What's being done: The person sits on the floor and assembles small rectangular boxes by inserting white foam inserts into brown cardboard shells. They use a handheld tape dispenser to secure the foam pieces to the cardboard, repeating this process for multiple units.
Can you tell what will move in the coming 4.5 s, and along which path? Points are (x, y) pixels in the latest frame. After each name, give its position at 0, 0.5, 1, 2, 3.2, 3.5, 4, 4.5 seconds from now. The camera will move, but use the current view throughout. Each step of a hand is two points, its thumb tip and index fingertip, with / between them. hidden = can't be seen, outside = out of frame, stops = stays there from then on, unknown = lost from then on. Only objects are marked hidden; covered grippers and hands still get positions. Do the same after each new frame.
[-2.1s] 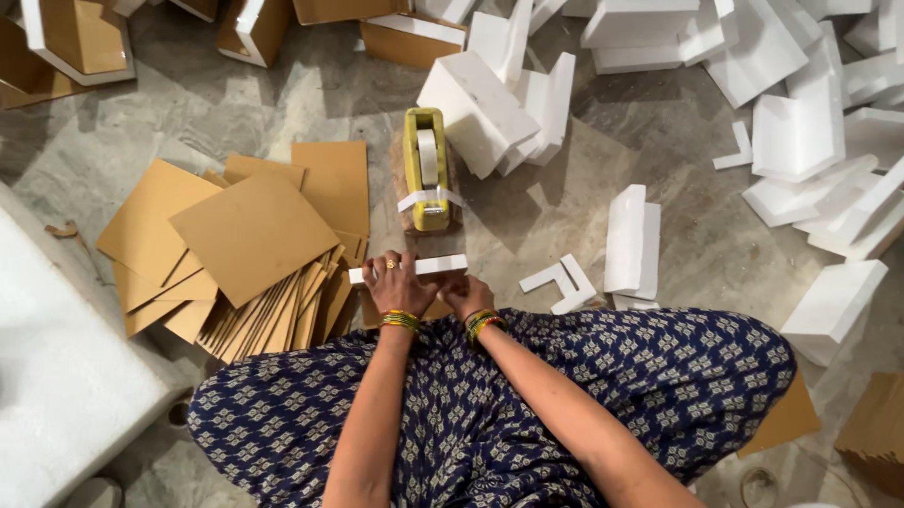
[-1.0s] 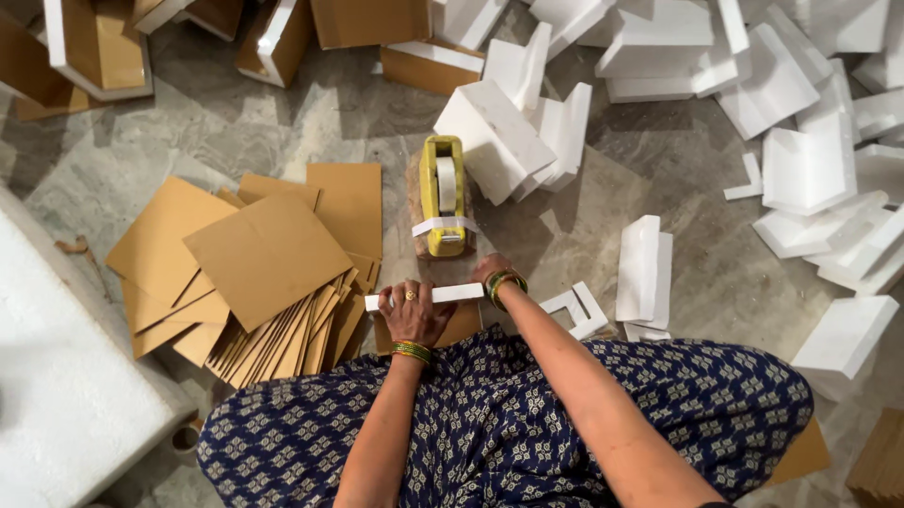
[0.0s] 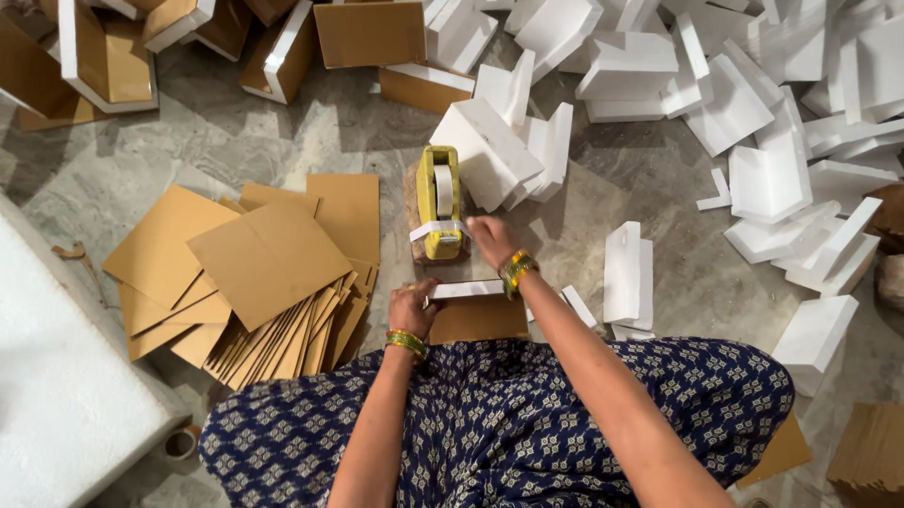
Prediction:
taped foam and cardboard corner piece: (470, 305) (484, 299) (484, 301) (477, 305) (462, 296) (419, 316) stops
left hand: (444, 302)/(439, 281) (439, 298)/(438, 276) (440, 311)/(438, 283) (446, 307)/(436, 291) (463, 298)/(447, 260) (446, 294)/(450, 280) (456, 302)/(451, 280) (467, 314)/(446, 282)
right hand: (469, 221)/(474, 232) (460, 327)/(461, 321) (448, 315)/(452, 309) (443, 278)/(451, 275) (494, 293)/(499, 268) (475, 265)/(479, 244) (466, 272)/(467, 265) (462, 309)/(471, 301)

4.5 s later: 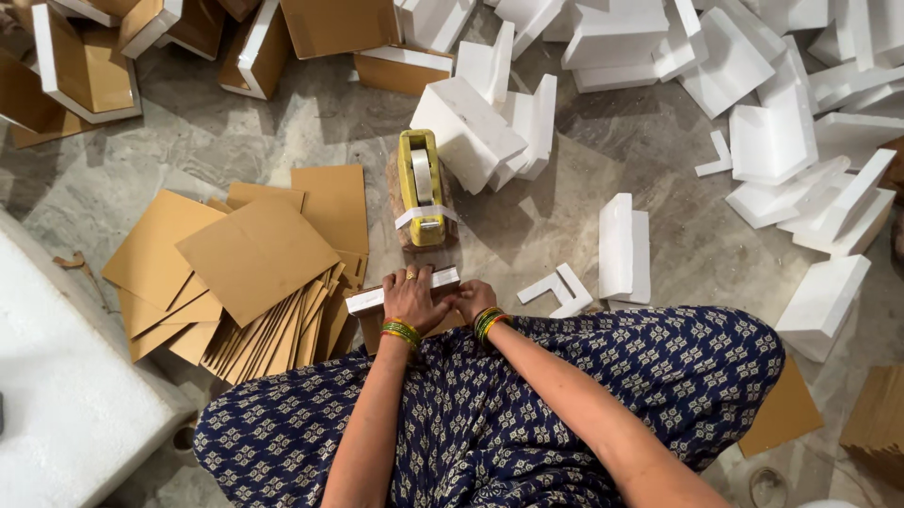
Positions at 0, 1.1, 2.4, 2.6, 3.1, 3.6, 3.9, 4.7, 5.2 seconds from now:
taped foam and cardboard corner piece: (405, 302) (404, 299) (460, 287) (468, 282) (470, 280) (466, 282) (461, 286) (474, 298) (434, 327)
left hand: (448, 299)/(426, 270) (443, 289)/(427, 266) (429, 287)/(425, 262) (426, 284)/(424, 260) (429, 288)/(422, 264) (431, 283)/(422, 267) (434, 289)/(417, 270) (435, 294)/(459, 276) (368, 309)/(344, 273)
right hand: (450, 296)/(459, 288) (447, 264)/(455, 262) (433, 229)/(433, 226) (436, 318)/(436, 310) (441, 297)/(439, 295) (424, 235)/(430, 240) (424, 257)/(436, 256) (456, 261)/(458, 261) (459, 304)/(458, 278)

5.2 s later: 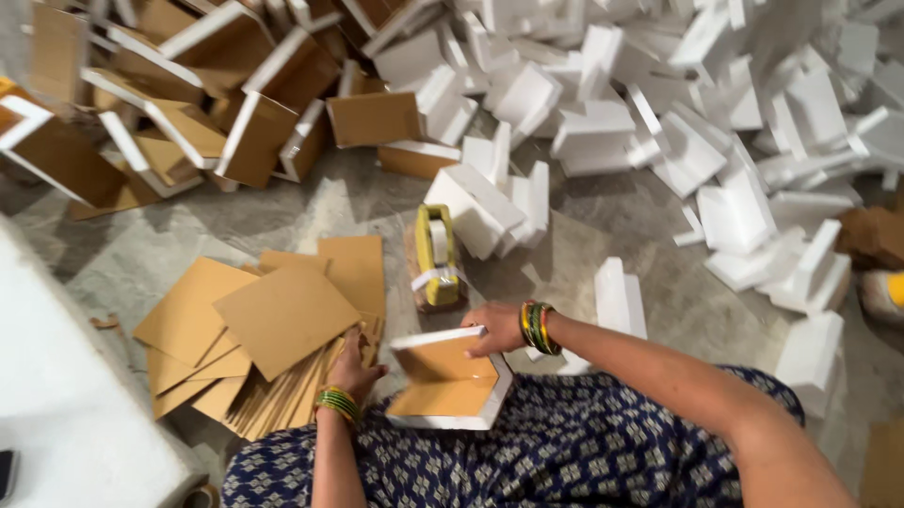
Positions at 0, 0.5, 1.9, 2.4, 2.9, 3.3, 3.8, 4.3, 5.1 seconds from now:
white L-shaped foam insert: (475, 207) (475, 207) (479, 205) (568, 165) (558, 233) (428, 323) (438, 350) (441, 371) (438, 365)
brown cardboard sheet: (287, 319) (287, 319) (311, 323) (292, 315) (316, 318) (398, 286) (428, 292) (421, 317) (417, 314)
white L-shaped foam insert: hidden hidden hidden (543, 217) (496, 284) (548, 318) stops
left hand: (382, 367)/(360, 333) (381, 347)/(361, 324) (335, 350)/(330, 327) (293, 350)/(232, 356) (327, 349)/(318, 344) (417, 371)/(424, 365) (332, 369)/(373, 325) (364, 344)/(389, 342) (400, 378)/(378, 323)
right hand: (473, 355)/(470, 332) (496, 64)/(488, 59) (494, 257)/(487, 220) (580, 201)/(601, 186) (545, 283)/(542, 283) (455, 351)/(457, 344) (466, 351)/(466, 334) (471, 349)/(466, 324) (467, 346)/(464, 324)

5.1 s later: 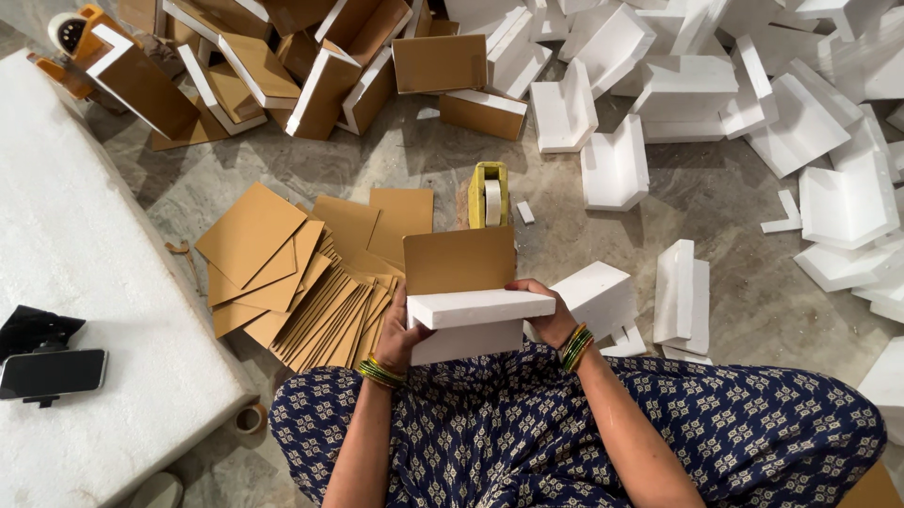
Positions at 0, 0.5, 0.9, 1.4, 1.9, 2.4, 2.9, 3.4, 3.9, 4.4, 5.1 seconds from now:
white L-shaped foam insert: (476, 322) (467, 320) (477, 311) (483, 298) (474, 299) (477, 296) (477, 298) (474, 297) (473, 283) (479, 281) (481, 283)
brown cardboard sheet: (460, 268) (468, 288) (475, 282) (479, 269) hidden hidden hidden hidden hidden hidden hidden
brown cardboard sheet: (398, 222) (398, 222) (398, 222) (398, 222) (384, 200) (417, 195) (412, 189) (428, 201) (484, 312) (489, 299) (488, 294)
left hand: (437, 329)/(420, 273) (428, 314)/(422, 289) (443, 299)/(440, 289) (424, 273)/(414, 257) (408, 236)/(392, 226) (407, 243)/(392, 222) (435, 253)/(402, 222) (353, 238)/(364, 233) (445, 322)/(433, 296) (466, 314)/(453, 292) (465, 294)/(447, 271)
right hand: (508, 307)/(508, 285) (510, 313)/(510, 288) (513, 301)/(509, 280) (525, 287)/(523, 269) (516, 286)/(518, 269) (515, 285)/(519, 270) (516, 285)/(519, 265) (515, 284)/(519, 270) (519, 284)/(518, 267) (539, 304)/(516, 270) (526, 303)/(514, 270)

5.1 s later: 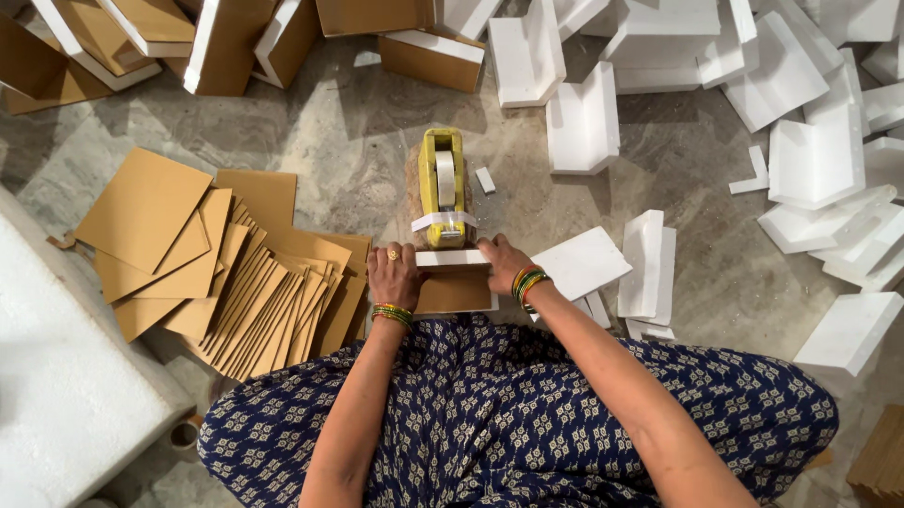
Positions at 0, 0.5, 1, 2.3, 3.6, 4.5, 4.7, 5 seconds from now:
white L-shaped foam insert: (446, 260) (438, 257) (425, 269) (423, 272) (428, 273) (466, 275) (465, 278) (478, 275)
brown cardboard sheet: (451, 289) (444, 286) (433, 297) (434, 303) (436, 301) (477, 305) (473, 308) (468, 308)
white L-shaped foam insert: (581, 264) (581, 264) (566, 261) (577, 240) stops
left hand: (430, 272)/(408, 249) (375, 234)/(392, 227) (372, 247)/(385, 259) (447, 282)/(442, 260) (463, 291)/(443, 268) (442, 288)/(439, 269) stops
right hand: (494, 279)/(482, 243) (488, 268)/(480, 242) (474, 282)/(465, 253) (461, 302)/(464, 292) (463, 267)/(473, 268) (511, 280)/(501, 255) (456, 213)/(457, 210) (457, 268)/(458, 264)

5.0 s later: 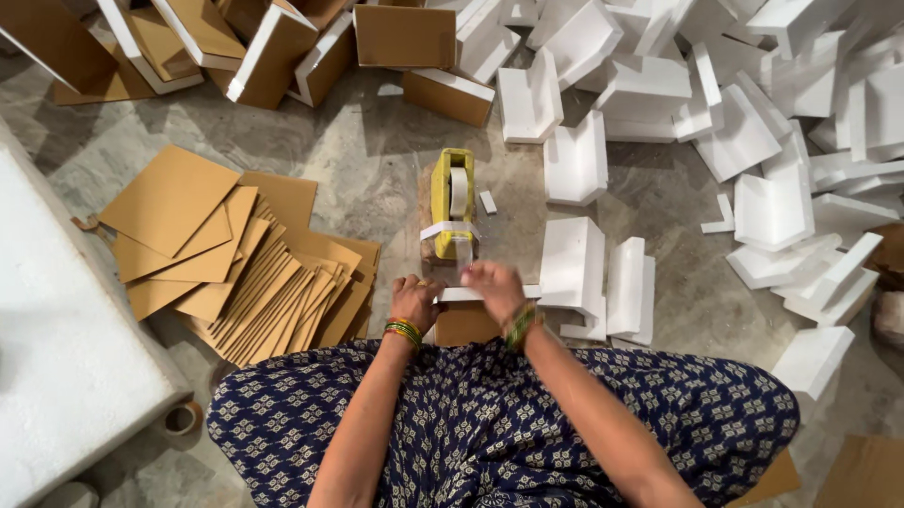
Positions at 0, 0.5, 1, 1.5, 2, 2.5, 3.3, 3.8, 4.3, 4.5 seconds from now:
white L-shaped foam insert: (480, 294) (488, 297) (488, 294) (487, 299) (488, 323) (481, 354) (475, 273) (478, 260) (448, 283) (459, 259)
brown cardboard sheet: hidden hidden hidden hidden (487, 307) (490, 329) hidden hidden hidden hidden
brown cardboard sheet: (470, 323) (496, 322) (496, 324) (477, 330) (470, 340) (472, 327) (476, 298) (474, 294) (458, 315) (459, 295)
left hand: (443, 309)/(442, 291) (446, 316)/(446, 291) (449, 308)/(443, 288) (453, 312)/(444, 293) (456, 322)/(462, 303) (460, 313)/(478, 298) (467, 290)/(446, 250) (467, 277)/(437, 245) (439, 284)/(430, 256) (369, 253)/(381, 234)
right hand: (463, 284)/(464, 282) (452, 321)/(452, 320) (467, 305)/(473, 301) (452, 283)/(461, 281) (464, 298)/(474, 294) (472, 285)/(476, 290) (490, 289)/(498, 265) (493, 279)/(498, 258) (480, 285)/(479, 272) (492, 285)/(495, 262)

